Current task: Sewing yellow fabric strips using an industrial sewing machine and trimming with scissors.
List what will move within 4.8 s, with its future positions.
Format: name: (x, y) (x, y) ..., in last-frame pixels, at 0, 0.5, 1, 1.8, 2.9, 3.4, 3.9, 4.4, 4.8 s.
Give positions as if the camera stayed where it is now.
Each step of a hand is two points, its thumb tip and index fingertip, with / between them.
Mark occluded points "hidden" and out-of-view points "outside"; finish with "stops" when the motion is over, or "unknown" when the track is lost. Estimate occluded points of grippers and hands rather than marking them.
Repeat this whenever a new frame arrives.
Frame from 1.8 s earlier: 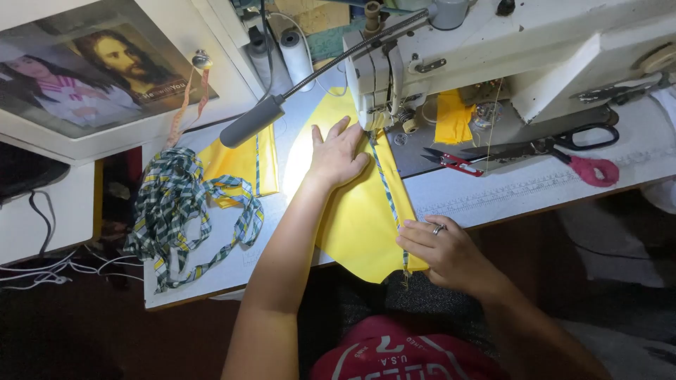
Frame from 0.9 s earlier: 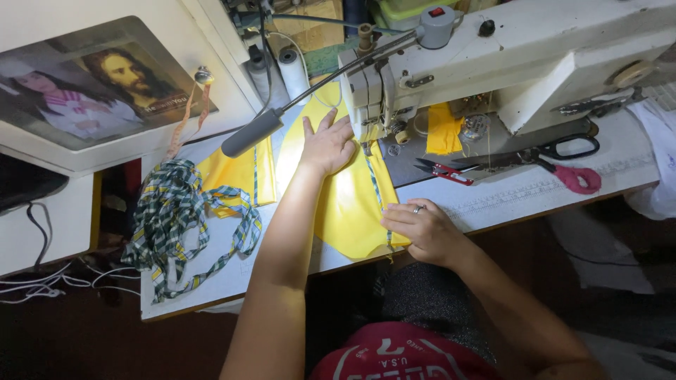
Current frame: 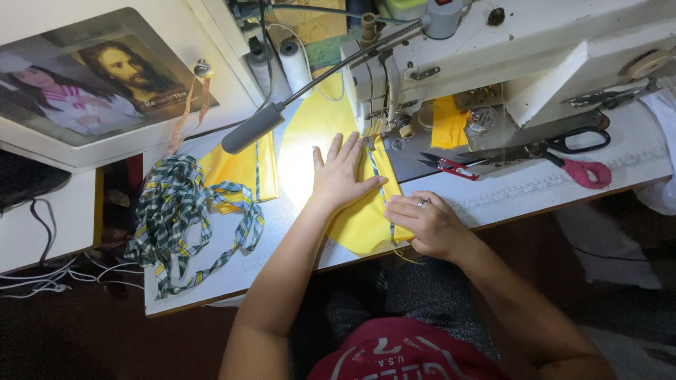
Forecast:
yellow fabric piece with plaid trim: (332, 158) (328, 145) (331, 148) (342, 146) (343, 150) (337, 151) (334, 152) (336, 158) (335, 158)
left hand: (384, 177)/(362, 141) (379, 165)/(356, 124) (380, 174)/(359, 137) (384, 173)/(361, 134) (385, 175)/(362, 138) (382, 174)/(359, 135) (381, 175)/(358, 137) (389, 232)/(391, 208) (394, 226)/(393, 229)
right hand: (410, 227)/(386, 216) (412, 212)/(385, 200) (426, 201)/(388, 195) (390, 136)/(402, 146) (488, 120)/(495, 117) (446, 170)/(430, 163) (399, 224)/(391, 220) (435, 222)/(408, 212) (418, 219)/(405, 220)

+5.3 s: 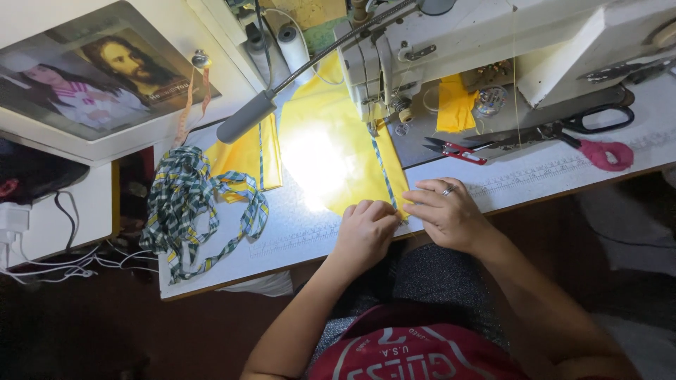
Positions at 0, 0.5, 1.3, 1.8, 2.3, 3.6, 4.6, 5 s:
yellow fabric piece with plaid trim: (336, 150) (337, 150) (338, 145) (335, 145) (336, 138) (332, 125) (328, 115) (326, 115)
left hand: (397, 222)/(393, 225) (394, 212)/(394, 213) (376, 158)/(359, 111) (376, 156)/(360, 110) (371, 146)/(362, 107) (373, 148)/(362, 113) (375, 160)/(367, 133) (377, 161)/(367, 134)
right hand: (426, 210)/(405, 211) (413, 223)/(402, 213) (402, 215)/(395, 218) (401, 214)/(391, 217) (398, 202)/(391, 206) (393, 177)/(386, 184) (399, 164)/(390, 162) (404, 159)/(390, 164)

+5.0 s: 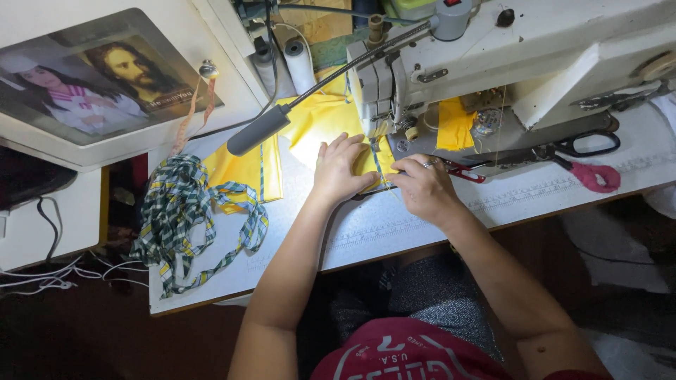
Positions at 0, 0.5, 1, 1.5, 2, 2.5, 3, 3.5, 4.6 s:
yellow fabric piece with plaid trim: (330, 129) (328, 128) (328, 128) (328, 128) (327, 122) (328, 117) (329, 114) (327, 108) (327, 109)
left hand: (378, 175)/(368, 148) (380, 175)/(369, 151) (381, 177)/(369, 150) (382, 179)/(366, 137) (380, 169)/(363, 128) (376, 161)/(364, 128) (376, 158)/(364, 124) (374, 151)/(360, 119) (374, 150)/(359, 118)
right hand: (406, 175)/(391, 179) (414, 173)/(395, 171) (403, 177)/(392, 182) (408, 179)/(389, 181) (406, 170)/(385, 169) (401, 170)/(383, 166) (401, 166)/(381, 163) (390, 122)/(396, 121) (430, 126)/(427, 126)

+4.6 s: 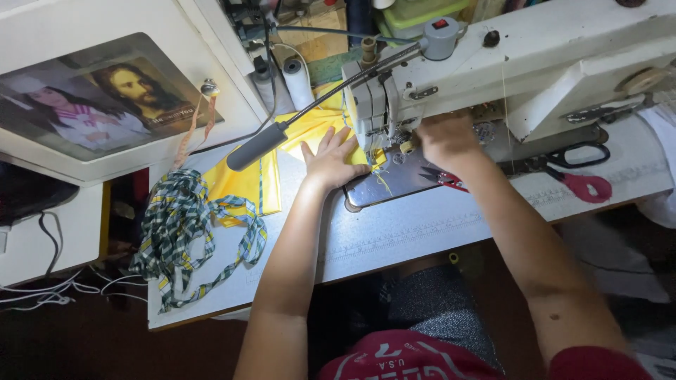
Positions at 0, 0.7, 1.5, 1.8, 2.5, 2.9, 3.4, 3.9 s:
yellow fabric piece with plaid trim: (325, 127) (323, 127) (321, 127) (321, 126) (319, 125) (319, 129) (320, 137) (322, 156)
left hand: (372, 166)/(357, 136) (370, 168)/(356, 138) (368, 169)/(356, 138) (369, 167)/(355, 138) (368, 162)/(353, 135) (369, 166)/(354, 137) (345, 163)/(335, 152) (360, 208)/(345, 202)
right hand: (426, 142)/(423, 142) (487, 140)/(487, 136) (563, 131)/(578, 109) (564, 134)/(576, 112) (565, 139)/(563, 139) (565, 138)/(566, 134) (563, 138)/(583, 118) (563, 136)/(581, 118)

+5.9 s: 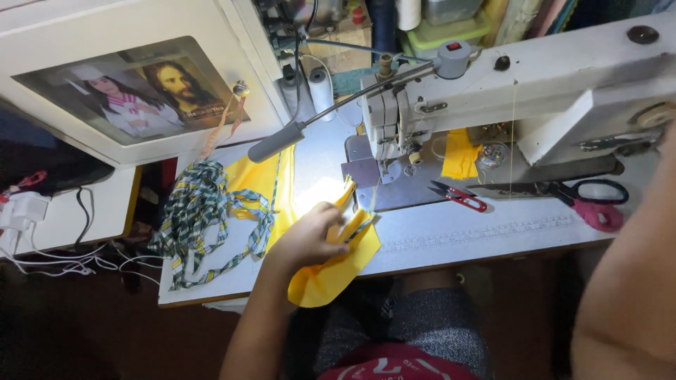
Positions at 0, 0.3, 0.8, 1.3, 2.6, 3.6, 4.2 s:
red thread snips: (459, 196) (448, 194) (462, 193) (387, 211) (390, 208) (421, 183) (442, 186)
left hand: (348, 244)/(342, 227) (367, 228)/(371, 197) (365, 222)/(388, 198) (364, 225)/(381, 162) (361, 219)/(380, 192) (366, 235)/(394, 205) (356, 226)/(367, 207)
right hand: (664, 98)/(647, 98) (450, 202)/(451, 187) (463, 189)/(456, 181) (372, 216)/(374, 204) (377, 210)/(386, 213) (410, 197)/(404, 190) (411, 236)/(413, 243)

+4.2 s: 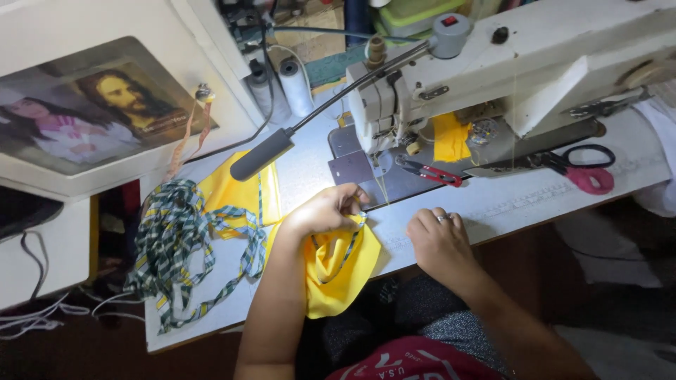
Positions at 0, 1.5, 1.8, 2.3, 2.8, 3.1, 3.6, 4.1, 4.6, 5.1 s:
yellow fabric piece with plaid trim: (336, 262) (342, 253) (340, 260) (335, 255) (333, 257) (332, 255) (333, 249) (332, 251) (332, 250) (351, 233)
left hand: (356, 230)/(365, 207) (360, 220)/(364, 210) (362, 219)/(364, 213) (361, 210)/(362, 195) (378, 203)/(378, 172) (379, 197)/(376, 173) (379, 191)/(375, 173) (359, 180)/(361, 168) (341, 194)/(336, 179) (223, 186)/(219, 186)
right hand: (416, 231)/(417, 238) outside (669, 104)/(666, 101) (377, 167)/(377, 162) (394, 183)/(392, 184) (391, 176)/(386, 176) (384, 154)/(393, 133) (396, 141)/(397, 134) (376, 235)/(349, 220) (430, 201)/(422, 197)

